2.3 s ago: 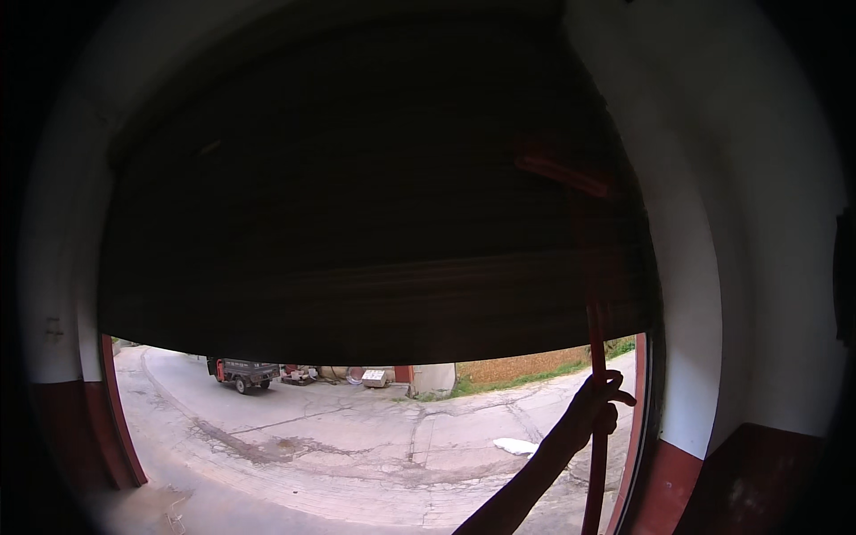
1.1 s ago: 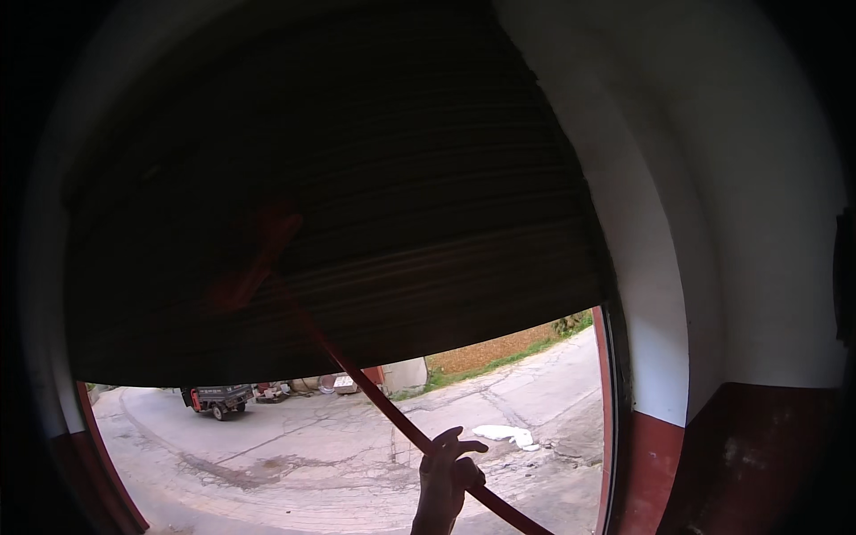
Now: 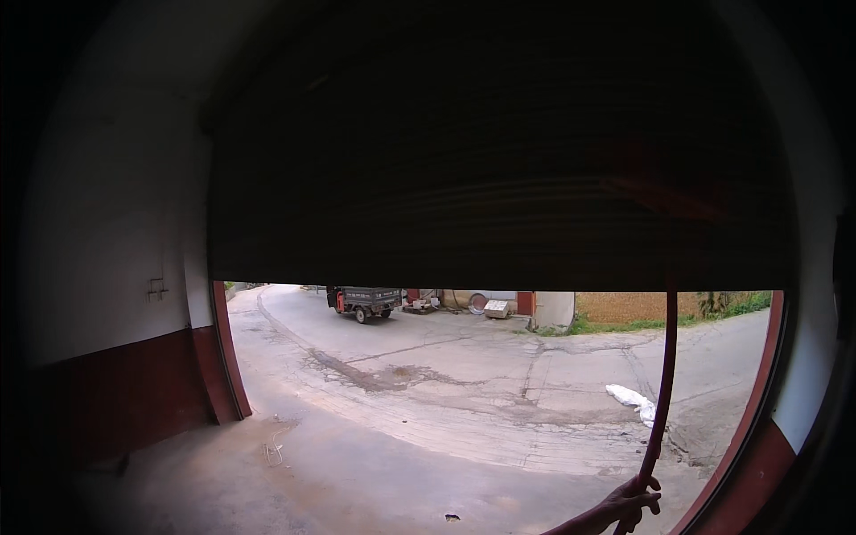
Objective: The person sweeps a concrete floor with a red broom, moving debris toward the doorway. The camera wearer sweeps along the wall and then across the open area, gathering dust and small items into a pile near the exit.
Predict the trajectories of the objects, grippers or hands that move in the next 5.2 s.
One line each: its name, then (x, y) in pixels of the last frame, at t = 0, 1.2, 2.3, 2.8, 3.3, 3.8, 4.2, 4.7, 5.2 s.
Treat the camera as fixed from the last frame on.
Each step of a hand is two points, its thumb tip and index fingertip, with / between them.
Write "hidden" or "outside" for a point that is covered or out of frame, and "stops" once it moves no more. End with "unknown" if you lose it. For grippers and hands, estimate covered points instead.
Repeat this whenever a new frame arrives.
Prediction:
red broom: (669, 361) (666, 411) (613, 504) outside outside (507, 531) outside outside outside
left hand: (649, 487)/(648, 482) outside outside outside outside outside outside outside outside

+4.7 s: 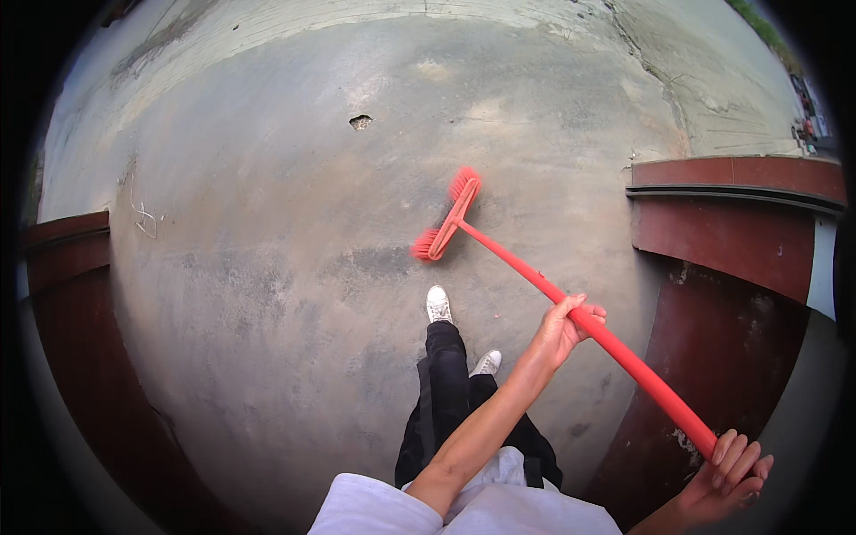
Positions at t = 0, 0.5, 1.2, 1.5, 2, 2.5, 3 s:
red broom: (546, 288) (645, 371) (699, 319) (699, 322) (715, 250) (713, 191) (623, 121)
left hand: (580, 299)/(588, 303) (638, 362)/(635, 368) (675, 311)/(673, 314) (669, 314)/(669, 316) (691, 258)/(691, 262) (702, 220)/(703, 224) (609, 159)/(611, 162)
right hand: (757, 492)/(749, 480) (673, 477)/(686, 466) (704, 450)/(714, 444) (730, 440)/(735, 434) (726, 370)/(736, 367) (828, 299)/(834, 279) (806, 174)/(802, 166)

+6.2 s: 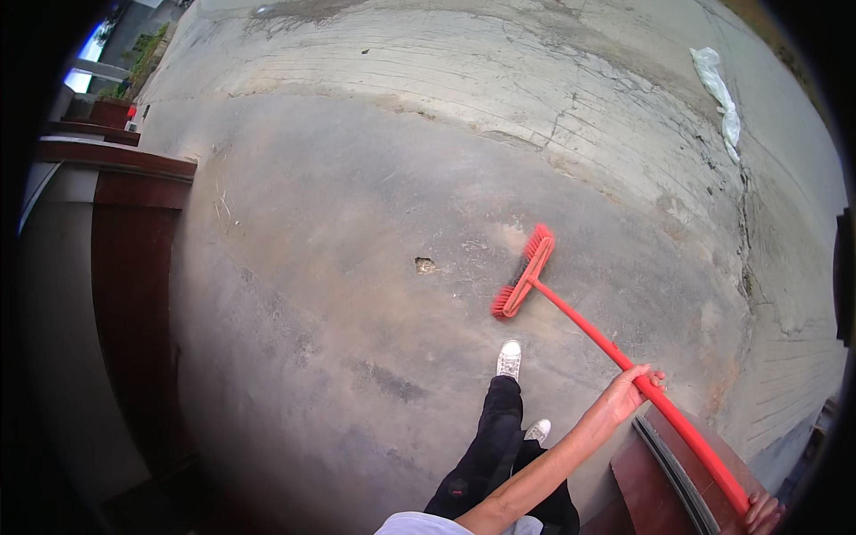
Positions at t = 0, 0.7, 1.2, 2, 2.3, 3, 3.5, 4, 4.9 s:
red broom: (611, 350) (731, 356) (784, 357) (820, 326) (818, 307) (827, 370) (821, 371) (818, 350) (796, 431)
left hand: (643, 361)/(646, 365) (689, 363)/(692, 368) (748, 359)/(747, 363) (787, 340)/(787, 344) (782, 318)/(781, 322) (803, 365)/(800, 368) (793, 364)/(790, 365) (783, 347)/(782, 350) (762, 444)/(762, 445)

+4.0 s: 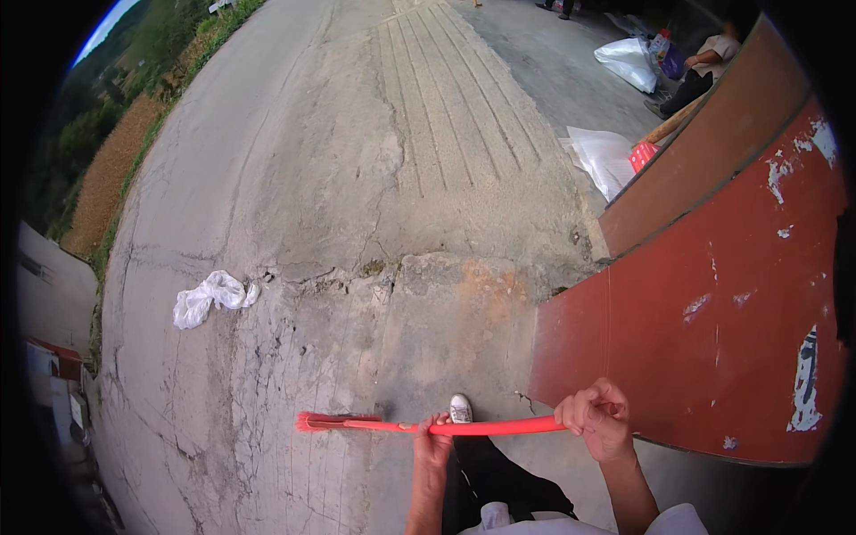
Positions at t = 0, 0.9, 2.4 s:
red broom: (412, 428) (555, 345) (392, 380)
left hand: (433, 419)/(437, 418) (573, 353)/(574, 357) (444, 357)/(450, 358)
right hand: (591, 410)/(591, 405) (720, 388)/(726, 370) (463, 446)/(478, 408)

